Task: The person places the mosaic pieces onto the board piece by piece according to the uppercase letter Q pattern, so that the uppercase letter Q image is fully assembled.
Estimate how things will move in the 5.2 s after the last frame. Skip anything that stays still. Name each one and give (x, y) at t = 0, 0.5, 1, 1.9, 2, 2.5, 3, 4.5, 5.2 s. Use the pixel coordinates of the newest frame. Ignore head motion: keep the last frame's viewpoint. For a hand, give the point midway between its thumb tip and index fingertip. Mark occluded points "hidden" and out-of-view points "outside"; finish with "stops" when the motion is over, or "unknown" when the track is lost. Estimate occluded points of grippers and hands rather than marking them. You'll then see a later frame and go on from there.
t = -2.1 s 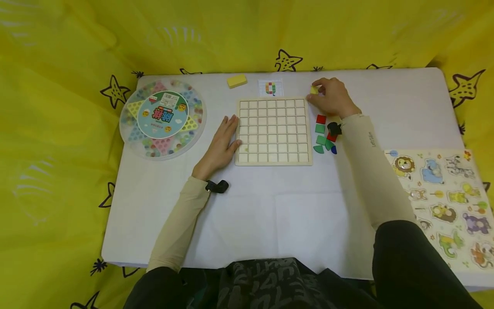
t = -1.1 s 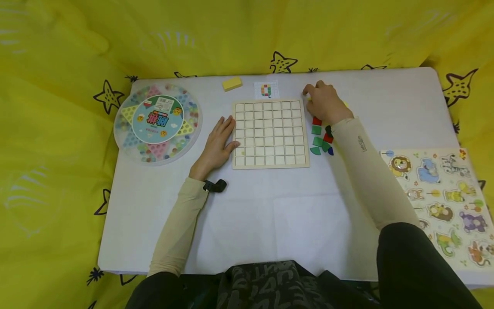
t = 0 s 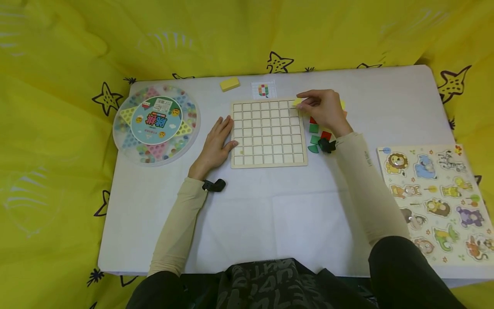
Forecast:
yellow quarter-circle mosaic piece: (297, 102) (276, 107) (260, 112) (257, 114) stops
right hand: (301, 101) (281, 106) (264, 110) (261, 113) (261, 113) (261, 113) (261, 113) (318, 118) (317, 112)

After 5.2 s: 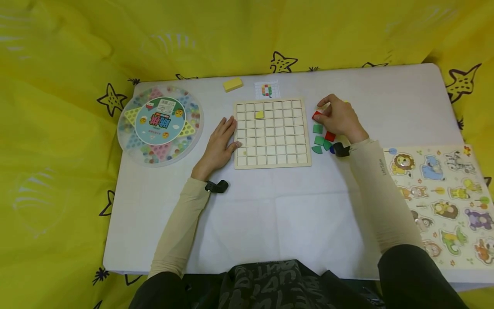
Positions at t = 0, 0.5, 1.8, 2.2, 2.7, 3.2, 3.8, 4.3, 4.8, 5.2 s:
red square mosaic piece: (316, 116) (303, 110) (273, 109) (271, 114) stops
right hand: (321, 112) (306, 109) (278, 109) (276, 114) (274, 115) (273, 114) (275, 113) (318, 100) (348, 99) (349, 103)

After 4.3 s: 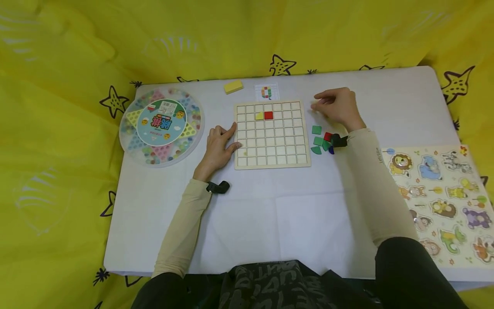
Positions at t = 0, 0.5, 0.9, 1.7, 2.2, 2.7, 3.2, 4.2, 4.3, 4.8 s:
yellow quarter-circle mosaic piece: (344, 106) (344, 106) (344, 104) (339, 98) (324, 96) (304, 98) (287, 105) (278, 114) stops
right hand: (316, 101) (346, 101) (347, 105) (341, 96) (325, 96) (306, 99) (289, 105) (281, 114) stops

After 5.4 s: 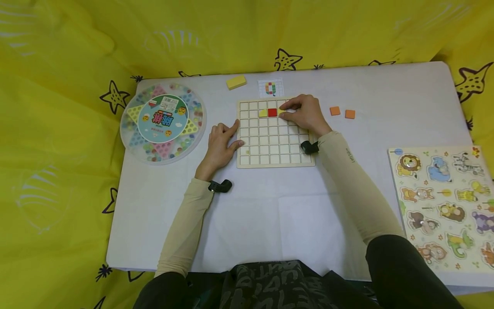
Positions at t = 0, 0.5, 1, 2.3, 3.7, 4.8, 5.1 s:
green square mosaic piece: (322, 128) (322, 128) (322, 128) (322, 128) (315, 115) (288, 118) (285, 118)
right hand: (284, 111) (284, 111) (285, 111) (328, 119) (319, 115) (293, 117) (290, 118)

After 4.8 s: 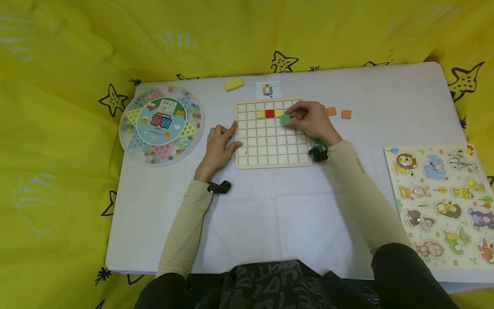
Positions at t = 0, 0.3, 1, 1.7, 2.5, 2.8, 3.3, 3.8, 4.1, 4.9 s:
green square mosaic piece: (319, 141) (319, 141) (319, 141) (319, 141) (319, 141) (319, 141) (321, 139) (321, 130) (315, 127) (294, 129)
right hand: (290, 118) (287, 119) (285, 121) (284, 123) (317, 125) (324, 134) (327, 140) (324, 130) (318, 128) (299, 128)

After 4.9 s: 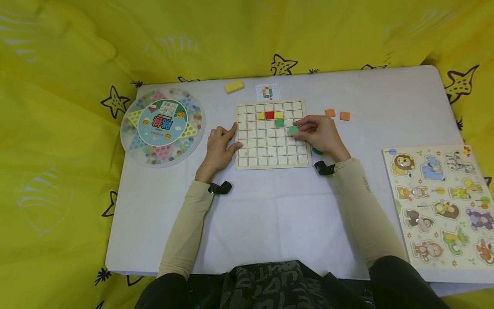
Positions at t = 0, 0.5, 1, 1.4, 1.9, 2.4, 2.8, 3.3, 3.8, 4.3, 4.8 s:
green square mosaic piece: (293, 130) (288, 131) (283, 131) stops
right hand: (298, 129) (293, 132) (288, 131) (286, 130) (285, 131) (286, 131) (285, 131) (285, 132) (302, 121) (329, 111) (332, 111)

